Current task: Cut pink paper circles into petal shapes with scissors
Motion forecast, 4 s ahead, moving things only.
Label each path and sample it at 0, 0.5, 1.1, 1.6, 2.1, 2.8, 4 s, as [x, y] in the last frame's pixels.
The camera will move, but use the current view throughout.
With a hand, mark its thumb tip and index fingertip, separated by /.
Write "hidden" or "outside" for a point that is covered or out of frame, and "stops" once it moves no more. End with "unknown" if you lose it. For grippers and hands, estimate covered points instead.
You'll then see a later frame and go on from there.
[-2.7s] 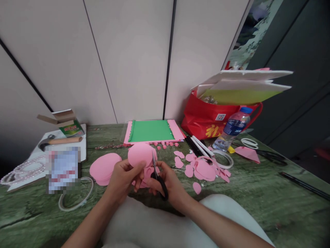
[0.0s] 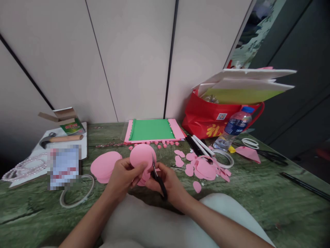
right hand: [144, 185]/[149, 175] [145, 182]/[150, 176] [144, 184]/[150, 173] [145, 182]/[150, 173] [146, 179]/[151, 175] [145, 183]/[150, 172] [147, 179]/[150, 175]

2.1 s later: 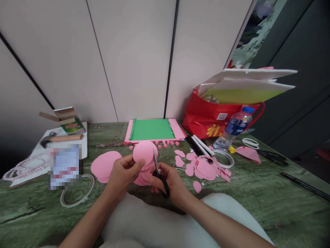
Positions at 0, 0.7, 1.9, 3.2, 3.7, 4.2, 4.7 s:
left hand: [147, 160]/[140, 168] [151, 164]/[143, 174] [146, 159]/[143, 167] [149, 163]/[142, 171] [145, 157]/[143, 163] [150, 165]/[145, 173] [150, 165]/[144, 173]
right hand: [146, 179]/[151, 174] [145, 182]/[150, 171] [147, 178]/[151, 175] [145, 180]/[151, 173] [146, 181]/[151, 176] [143, 187]/[149, 174] [144, 185]/[150, 175]

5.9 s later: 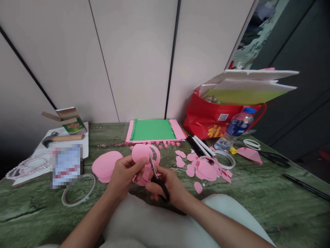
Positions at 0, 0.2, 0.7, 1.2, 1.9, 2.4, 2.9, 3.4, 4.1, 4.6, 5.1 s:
left hand: [148, 161]/[143, 168] [149, 162]/[143, 169] [152, 165]/[146, 175] [151, 164]/[145, 172] [149, 162]/[144, 167] [150, 163]/[145, 170] [152, 164]/[146, 174] [150, 162]/[144, 170] [145, 156]/[142, 164] [149, 160]/[145, 173] [152, 165]/[147, 175]
right hand: [145, 185]/[151, 181] [144, 186]/[150, 180] [144, 186]/[149, 174] [145, 185]/[151, 175] [146, 182]/[152, 177] [145, 186]/[150, 177] [144, 184]/[149, 173] [146, 182]/[150, 175] [146, 182]/[151, 178] [144, 185]/[151, 180] [145, 185]/[150, 175]

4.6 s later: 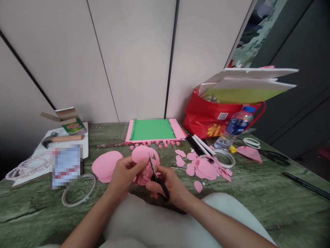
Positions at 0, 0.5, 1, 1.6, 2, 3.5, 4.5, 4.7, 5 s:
pink paper circle: [142, 155] [145, 157] [145, 155] [145, 153] [144, 154] [147, 154] stops

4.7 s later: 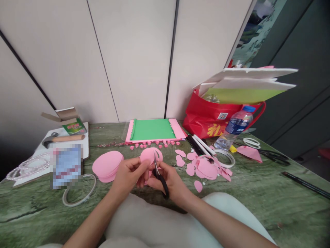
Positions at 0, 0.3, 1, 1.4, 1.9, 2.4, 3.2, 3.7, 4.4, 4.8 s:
black-handled scissors: [158, 175] [159, 175] [159, 174] [157, 178] [158, 176] [158, 176] [157, 178] [158, 176] [159, 174] [166, 163]
pink paper circle: [148, 157] [148, 156] [147, 152] [146, 156] [148, 156] [146, 154] [145, 156] [148, 158] [148, 161] [148, 171]
left hand: [150, 161]/[146, 176] [149, 160]/[146, 174] [146, 158]/[145, 170] [150, 161]/[146, 175] [149, 160]/[146, 175] [144, 157]/[143, 169] [145, 158]/[143, 170] [148, 162]/[144, 174] [147, 161]/[144, 173] [153, 169]/[148, 181]
right hand: [146, 181]/[150, 173] [147, 181]/[151, 174] [147, 180]/[152, 177] [146, 185]/[150, 178] [146, 183]/[151, 176] [146, 183]/[152, 178] [145, 186]/[151, 180] [145, 186]/[150, 174] [147, 179]/[152, 179] [153, 166]/[157, 162]

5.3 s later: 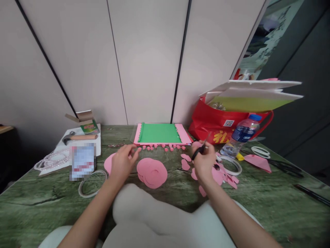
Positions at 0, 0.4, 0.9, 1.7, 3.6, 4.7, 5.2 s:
black-handled scissors: [201, 148] [202, 148] [186, 155] [182, 157] [175, 161] [179, 157] [168, 171]
pink paper circle: [109, 163] [109, 163] [109, 163] [109, 163] hidden [167, 147] [162, 138]
left hand: [138, 151]/[138, 149] [99, 146]/[87, 144] [100, 151]/[87, 154] [99, 149]/[80, 145] unknown
right hand: [192, 146]/[197, 143] [196, 145]/[204, 141] [178, 153]/[182, 149] [173, 157]/[178, 152] [165, 162]/[169, 158] [168, 158]/[172, 154] [157, 178]/[158, 171]

